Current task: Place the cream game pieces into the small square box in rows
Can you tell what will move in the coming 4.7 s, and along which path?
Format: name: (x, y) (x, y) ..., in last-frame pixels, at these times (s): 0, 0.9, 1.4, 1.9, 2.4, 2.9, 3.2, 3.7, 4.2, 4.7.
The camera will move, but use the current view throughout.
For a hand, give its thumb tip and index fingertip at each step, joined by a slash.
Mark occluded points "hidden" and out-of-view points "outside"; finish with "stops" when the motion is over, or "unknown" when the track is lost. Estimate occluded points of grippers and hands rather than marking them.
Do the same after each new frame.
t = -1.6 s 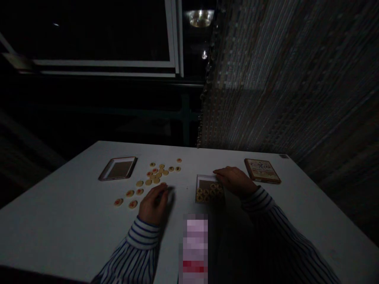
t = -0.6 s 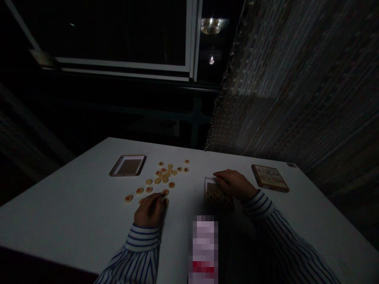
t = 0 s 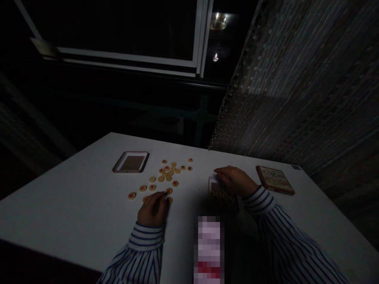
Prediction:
round cream game piece with dark marking: (183, 168) (183, 168) (183, 168) (183, 168) (183, 168) (183, 168) (184, 167) (183, 166) (187, 162) (196, 167)
left hand: (165, 199)/(164, 193) (158, 201)/(158, 194) (151, 204)/(151, 197) (152, 205)/(152, 198) (169, 180)/(170, 172) (180, 171)/(181, 162) (179, 169)/(182, 161) (179, 167)/(183, 159) (184, 163)/(185, 156) (198, 166)/(197, 165)
right hand: (220, 175)/(214, 171) (209, 172)/(203, 169) (193, 182)/(189, 180) (193, 188)/(187, 183) (188, 174)/(186, 170) (185, 170)/(186, 167) (184, 170)/(185, 167) (183, 167)/(185, 165) (187, 164)/(189, 162) (198, 170)/(195, 165)

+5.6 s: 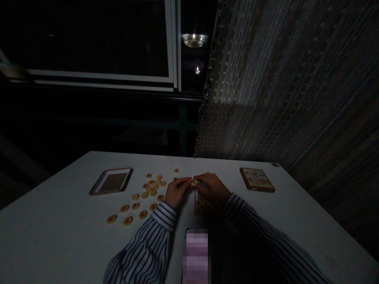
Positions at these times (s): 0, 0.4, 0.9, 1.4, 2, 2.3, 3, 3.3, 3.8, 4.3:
round cream game piece with dark marking: (194, 182) (199, 186) (206, 185) (206, 190) hidden hidden hidden hidden hidden hidden
left hand: (191, 181)/(193, 180) (195, 184)/(196, 182) (193, 191)/(194, 188) (193, 194)/(195, 191) stops
right hand: (195, 187)/(193, 180) (200, 189)/(198, 182) (208, 189)/(205, 182) (209, 193)/(207, 188) (208, 196)/(207, 193) stops

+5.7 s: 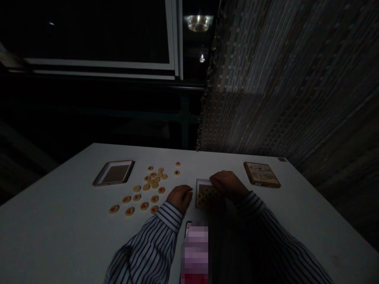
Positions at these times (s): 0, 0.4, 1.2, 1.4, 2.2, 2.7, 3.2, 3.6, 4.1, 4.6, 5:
round cream game piece with dark marking: (177, 173) (177, 173) (177, 173) (177, 173) (178, 169) (188, 170) (198, 185) (197, 186) stops
left hand: (190, 194)/(192, 190) (180, 188)/(182, 183) (174, 176)/(175, 167) (174, 175)/(176, 168) (176, 172)/(179, 164) (184, 175)/(186, 170) (195, 184)/(197, 182) (195, 185)/(196, 183) (196, 187)/(196, 185) stops
right hand: (213, 181)/(210, 180) (206, 179)/(203, 176) (181, 176)/(181, 171) (179, 175)/(180, 171) (177, 171)/(178, 168) (190, 175)/(189, 169) (201, 188)/(198, 182) (201, 190)/(198, 182) (202, 187)/(199, 183) (202, 190)/(198, 187) (202, 189)/(201, 186)

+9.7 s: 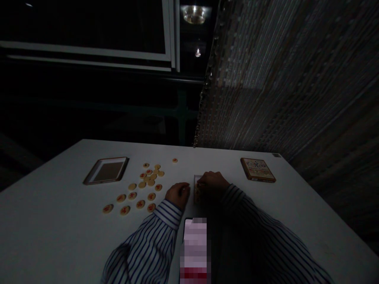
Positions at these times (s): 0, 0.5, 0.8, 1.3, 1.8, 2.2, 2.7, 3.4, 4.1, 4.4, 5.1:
round cream game piece with dark marking: (161, 174) (161, 174) (161, 174) (161, 174) (161, 174) (161, 174) (161, 173) (158, 171) (158, 169) (164, 167) (182, 172)
left hand: (187, 188)/(189, 185) (188, 188)/(189, 185) (187, 189)/(188, 185) (168, 184)/(169, 181) (141, 172)/(142, 170) (151, 172)/(153, 170) (151, 173)/(155, 169) (155, 171)/(158, 168) (154, 168)/(157, 166) (161, 167)/(163, 166) (179, 172)/(180, 170)
right hand: (200, 186)/(200, 184) (204, 180)/(204, 180) (203, 181)/(202, 182) (192, 177)/(191, 177) (170, 172)/(169, 171) (162, 175)/(161, 171) (159, 174)/(159, 172) (158, 168)/(157, 171) (161, 167)/(160, 166) (167, 167)/(165, 166) (185, 172)/(183, 170)

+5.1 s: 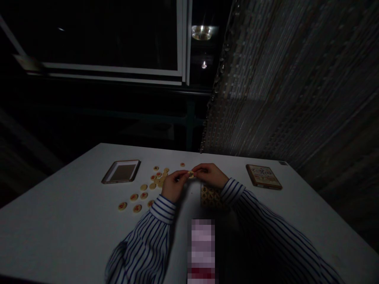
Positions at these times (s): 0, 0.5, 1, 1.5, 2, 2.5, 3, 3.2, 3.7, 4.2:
round cream game piece with dark marking: (191, 174) (200, 180) (202, 182) (203, 184) stops
left hand: (189, 174)/(189, 173) (200, 179)/(199, 177) (201, 181)/(201, 180) (200, 183)/(200, 183) stops
right hand: (194, 175)/(192, 172) (203, 179)/(201, 178) (205, 181)/(202, 180) (205, 182)/(202, 181) stops

